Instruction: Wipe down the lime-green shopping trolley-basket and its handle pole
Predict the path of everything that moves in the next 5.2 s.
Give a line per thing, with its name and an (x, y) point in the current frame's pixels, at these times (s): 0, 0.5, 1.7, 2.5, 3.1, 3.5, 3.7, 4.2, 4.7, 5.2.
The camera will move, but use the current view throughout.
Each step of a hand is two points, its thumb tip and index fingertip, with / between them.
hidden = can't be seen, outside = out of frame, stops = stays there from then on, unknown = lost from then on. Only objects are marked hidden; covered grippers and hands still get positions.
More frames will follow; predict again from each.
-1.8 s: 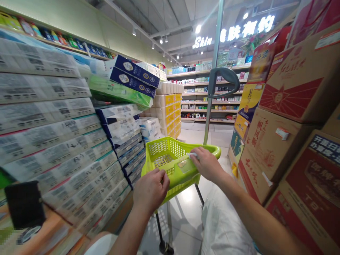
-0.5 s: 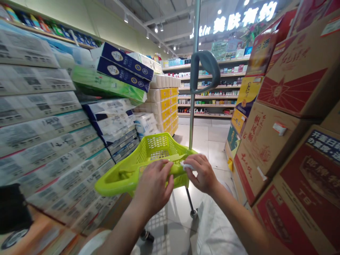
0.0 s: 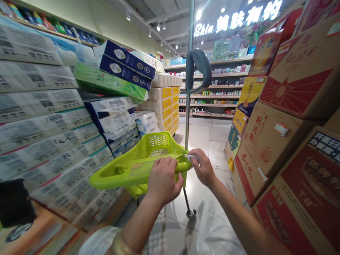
lime-green shopping trolley with pole: (154, 157) (153, 159) (158, 155) (155, 155) (153, 156) (152, 156) (152, 155) (153, 154) (139, 165) (138, 166)
white wipe: (191, 157) (183, 165) (177, 161) (172, 118) (170, 146) (171, 136) (170, 147) (172, 104) (137, 14) (114, 20)
left hand: (179, 173)/(178, 170) (164, 181)/(164, 181) (168, 173)/(164, 154) (162, 174)/(160, 154) (162, 175)/(161, 155) (162, 176)/(163, 157) (163, 177)/(164, 159) (158, 166)/(157, 145) (104, 70)/(129, 79) (118, 93)/(133, 85)
right hand: (191, 159)/(187, 159) (187, 166)/(182, 166) (176, 143)/(171, 149) (172, 105)/(164, 111) (167, 146)/(169, 135) (165, 139)/(169, 127) (163, 146)/(169, 132) (173, 94)/(175, 94) (141, 30)/outside (124, 21)/(97, 32)

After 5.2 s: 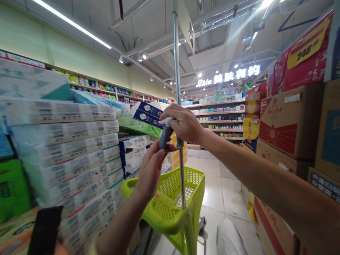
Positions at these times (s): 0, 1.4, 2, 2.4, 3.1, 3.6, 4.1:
lime-green shopping trolley with pole: (173, 190) (174, 194) (174, 198) (175, 196) (173, 193) (173, 194) (172, 198)
white wipe: (167, 122) hidden (179, 166) (172, 198) (173, 208) (175, 208) (172, 214)
left hand: (166, 150)/(170, 144) (172, 145)/(168, 137) (156, 151)/(152, 138) (168, 197)/(165, 183) (166, 202)/(164, 189) (163, 207)/(160, 192) (157, 213)/(155, 195)

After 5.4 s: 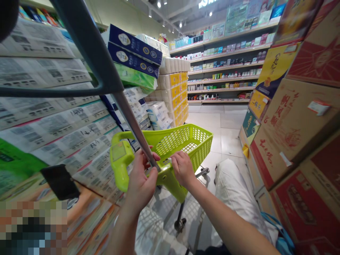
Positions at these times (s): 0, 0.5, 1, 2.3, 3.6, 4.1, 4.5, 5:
left hand: (156, 166)/(153, 149) (157, 166)/(154, 152) (156, 166)/(154, 155) (149, 160)/(145, 148) (165, 174)/(167, 161) (164, 174)/(165, 163) (163, 173)/(164, 164) (162, 173)/(163, 164)
right hand: (172, 158)/(167, 162) (169, 159)/(165, 164) (167, 162)/(163, 165) (178, 154)/(175, 157) (177, 156)/(176, 159) (182, 155)/(181, 158) (179, 159)/(178, 161) (180, 159)/(177, 160)

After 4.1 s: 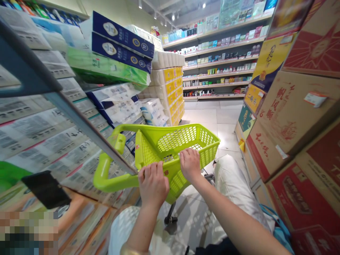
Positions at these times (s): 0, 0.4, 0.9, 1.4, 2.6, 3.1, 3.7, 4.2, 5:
white wipe: hidden hidden hidden (171, 160) (135, 176) (144, 170) (150, 172) (154, 170) (158, 171)
left hand: (161, 174)/(162, 163) (159, 174)/(160, 164) (159, 174)/(160, 165) (159, 173)/(160, 164) (138, 175)/(124, 168) (140, 173)/(127, 167) (136, 177)/(130, 169) (136, 179)/(129, 167) (139, 183)/(126, 167)
right hand: (179, 153)/(178, 157) (177, 158)/(175, 160) (177, 158)/(175, 159) (173, 161)/(169, 161) (131, 185)/(129, 172) (133, 181)/(130, 179) (153, 175)/(147, 171) (156, 176)/(150, 169) (161, 175)/(154, 168)

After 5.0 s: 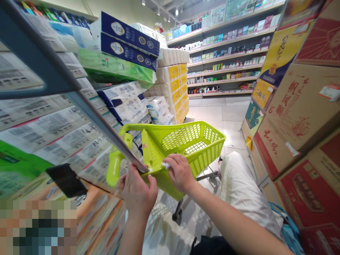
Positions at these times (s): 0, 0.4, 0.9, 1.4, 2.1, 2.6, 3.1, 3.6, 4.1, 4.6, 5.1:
white wipe: (166, 165) (160, 171) (162, 174) (164, 172) (163, 175) (170, 170) (176, 159) (180, 156) (184, 154) (186, 155) (188, 154)
left hand: (149, 176)/(137, 161) (149, 177)/(136, 163) (153, 180)/(142, 166) (145, 180)/(137, 169) (159, 184)/(156, 166) (164, 177)/(167, 170) (163, 167)/(165, 161) (162, 163)/(164, 158) (163, 162)/(165, 158) (164, 162)/(166, 158) (166, 162)/(168, 157)
right hand: (169, 169)/(162, 162) (164, 174)/(157, 167) (166, 178)/(158, 169) (168, 176)/(160, 171) (168, 178)/(162, 170) (177, 172)/(170, 166) (180, 161)/(174, 157) (182, 158)/(177, 154) (185, 156)/(180, 153) (187, 156)/(182, 153) (189, 155)/(184, 152)

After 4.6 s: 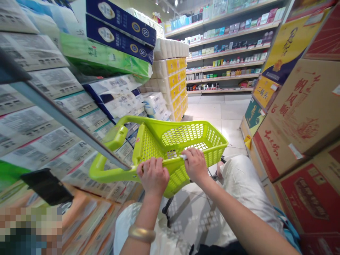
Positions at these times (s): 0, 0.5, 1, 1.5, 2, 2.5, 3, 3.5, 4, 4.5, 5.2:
white wipe: (184, 157) (187, 156) (186, 156) (189, 155) (183, 156) (176, 158) (174, 158) (177, 158) (186, 156) (191, 155) (182, 155)
left hand: (160, 166)/(162, 162) (162, 166)/(164, 161) (164, 165)/(167, 160) (164, 163)/(166, 158) (162, 162)/(165, 158) (163, 163)/(165, 159) (161, 162)/(163, 159) (160, 161)/(162, 159) (158, 161)/(161, 158) stops
right hand: (185, 159)/(180, 155) (187, 158)/(182, 155) (188, 158)/(181, 154) (192, 156)/(185, 152) (189, 158)/(181, 153) (182, 160)/(174, 156) (180, 160)/(172, 155) (184, 160)/(176, 154) (190, 158)/(184, 153) (194, 156)/(188, 152) (187, 157)/(181, 152)

